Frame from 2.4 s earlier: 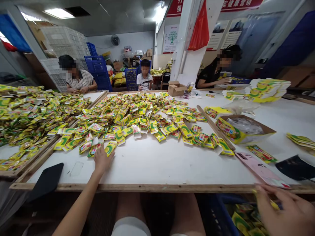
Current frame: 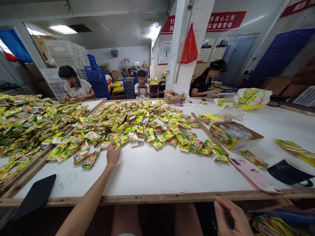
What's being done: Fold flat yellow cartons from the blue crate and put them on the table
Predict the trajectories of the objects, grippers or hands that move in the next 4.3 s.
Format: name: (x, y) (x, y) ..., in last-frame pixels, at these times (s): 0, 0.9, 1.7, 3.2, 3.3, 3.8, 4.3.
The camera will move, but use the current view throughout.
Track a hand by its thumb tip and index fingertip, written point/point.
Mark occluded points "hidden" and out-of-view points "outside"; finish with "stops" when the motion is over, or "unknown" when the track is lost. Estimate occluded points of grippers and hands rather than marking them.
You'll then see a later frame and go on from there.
yellow crayon carton: (116, 141) (150, 179) (149, 182) hidden hidden hidden hidden
yellow crayon carton: hidden (120, 152) (120, 152) (120, 151) (121, 152) (148, 182) (150, 183)
left hand: (119, 147)/(117, 144) (148, 167)/(144, 158) (147, 173)/(147, 166) (122, 150)/(116, 146) (123, 150)/(118, 147) (148, 178)/(147, 171) (148, 171)/(148, 166)
right hand: (219, 204)/(217, 199) (155, 175)/(157, 168) (153, 170)/(151, 163) (237, 201)/(238, 198) (208, 191)/(207, 188) (152, 175)/(152, 168) (154, 170)/(152, 165)

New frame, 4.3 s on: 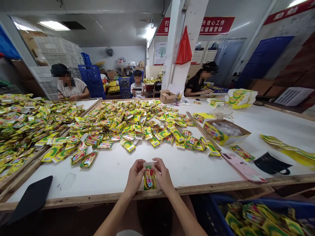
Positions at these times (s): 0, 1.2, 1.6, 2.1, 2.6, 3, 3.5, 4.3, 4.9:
yellow crayon carton: (128, 146) (127, 145) (143, 155) (156, 174) (153, 176) (154, 178) (154, 177) hidden hidden
yellow crayon carton: hidden hidden (130, 143) (130, 143) (130, 143) (130, 143) (130, 143) (131, 143) (153, 175)
left hand: (147, 167)/(147, 163) (127, 145)/(122, 143) (139, 153)/(138, 155) (151, 172)/(149, 164) (150, 170)/(151, 168) (151, 169)/(152, 167) (151, 166)/(152, 166) (134, 148)/(133, 141) (151, 171)/(147, 163)
right hand: (152, 166)/(151, 161) (234, 186)/(234, 183) (159, 176)/(159, 167) (158, 172)/(160, 163) (157, 168)/(154, 168) (156, 168)/(153, 167) (155, 164)/(154, 166) (214, 188)/(214, 186) (156, 171)/(155, 164)

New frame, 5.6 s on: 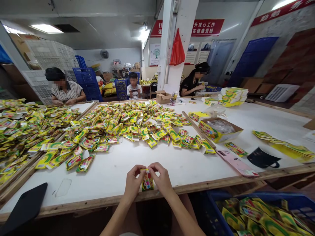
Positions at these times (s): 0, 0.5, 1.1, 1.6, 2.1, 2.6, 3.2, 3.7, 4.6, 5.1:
yellow crayon carton: hidden hidden hidden (146, 151) (144, 172) (146, 178) stops
left hand: (145, 169)/(146, 169) (146, 173)/(146, 171) (145, 173)/(145, 171) (140, 168)/(138, 164) (144, 174)/(138, 162) (147, 172)/(149, 168) (150, 170)/(151, 171) (148, 168)/(151, 169) (147, 166)/(147, 167) (147, 166)/(147, 167)
right hand: (149, 167)/(147, 169) (149, 170)/(147, 172) (171, 154)/(172, 153) (149, 153)/(150, 152) (148, 171)/(148, 162) (151, 176)/(150, 163) (152, 174)/(150, 165) (151, 173)/(149, 167) (150, 165)/(148, 166) (150, 166)/(149, 168)

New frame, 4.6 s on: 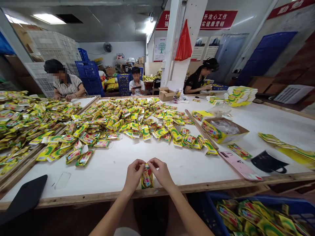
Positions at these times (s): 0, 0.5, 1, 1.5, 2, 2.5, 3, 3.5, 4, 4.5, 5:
yellow crayon carton: (147, 176) (147, 176) (147, 177) (169, 172) hidden hidden hidden hidden hidden hidden hidden
yellow crayon carton: hidden hidden hidden hidden (127, 140) (135, 152) (148, 174) (145, 177) (145, 177) (158, 175) hidden
yellow crayon carton: (101, 144) (101, 144) (101, 144) (101, 144) (101, 144) (101, 144) (101, 144) (101, 144) (101, 144) (101, 144) (111, 148)
left hand: (146, 164)/(146, 165) (146, 164)/(146, 166) (145, 169)/(146, 167) (145, 164)/(142, 152) (128, 143)/(132, 142) (136, 155)/(133, 148) (147, 173)/(143, 163) (144, 168)/(143, 159) (145, 165)/(144, 163) (139, 166)/(139, 158) (114, 150)/(112, 141)
right hand: (149, 163)/(147, 165) (149, 164)/(148, 166) (148, 168)/(148, 168) (174, 173)/(177, 164) (203, 186)/(204, 183) (150, 174)/(149, 174) (154, 169)/(156, 162) (149, 164)/(148, 159) (146, 163)/(146, 163) (162, 168)/(161, 166) (196, 185)/(196, 182)

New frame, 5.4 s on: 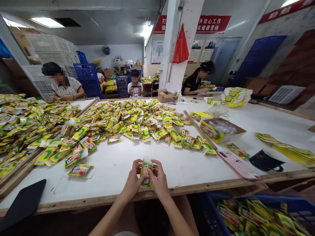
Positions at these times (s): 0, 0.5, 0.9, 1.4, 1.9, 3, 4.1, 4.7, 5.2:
yellow crayon carton: (146, 174) (148, 177) (147, 178) (161, 178) hidden hidden hidden hidden hidden
yellow crayon carton: (80, 170) (80, 170) (80, 170) (80, 170) (104, 164) (142, 184) hidden hidden hidden
yellow crayon carton: (114, 139) (114, 139) (114, 139) (114, 139) (114, 139) (114, 139) (117, 140) (148, 173) (151, 179)
left hand: (147, 173)/(142, 161) (146, 169)/(147, 165) (146, 166)/(146, 166) (127, 169)/(133, 163) (110, 169)/(107, 156) (142, 168)/(142, 168) (122, 144)/(119, 137) (146, 174)/(143, 164) (146, 170)/(146, 166)
right hand: (149, 169)/(151, 161) (151, 165)/(149, 164) (149, 165)/(148, 167) (169, 172)/(168, 170) (179, 181)/(179, 179) (146, 167)/(145, 167) (207, 189)/(207, 188) (153, 170)/(152, 163) (151, 169)/(149, 166)

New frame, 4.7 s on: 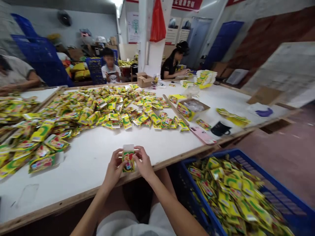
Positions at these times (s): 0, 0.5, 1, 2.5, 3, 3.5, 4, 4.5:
heap of yellow cartons: (42, 136) (42, 136) (42, 136) hidden (90, 128) (119, 134) (117, 144) (115, 153)
yellow crayon carton: hidden hidden hidden hidden hidden (151, 143) (158, 146) (151, 156)

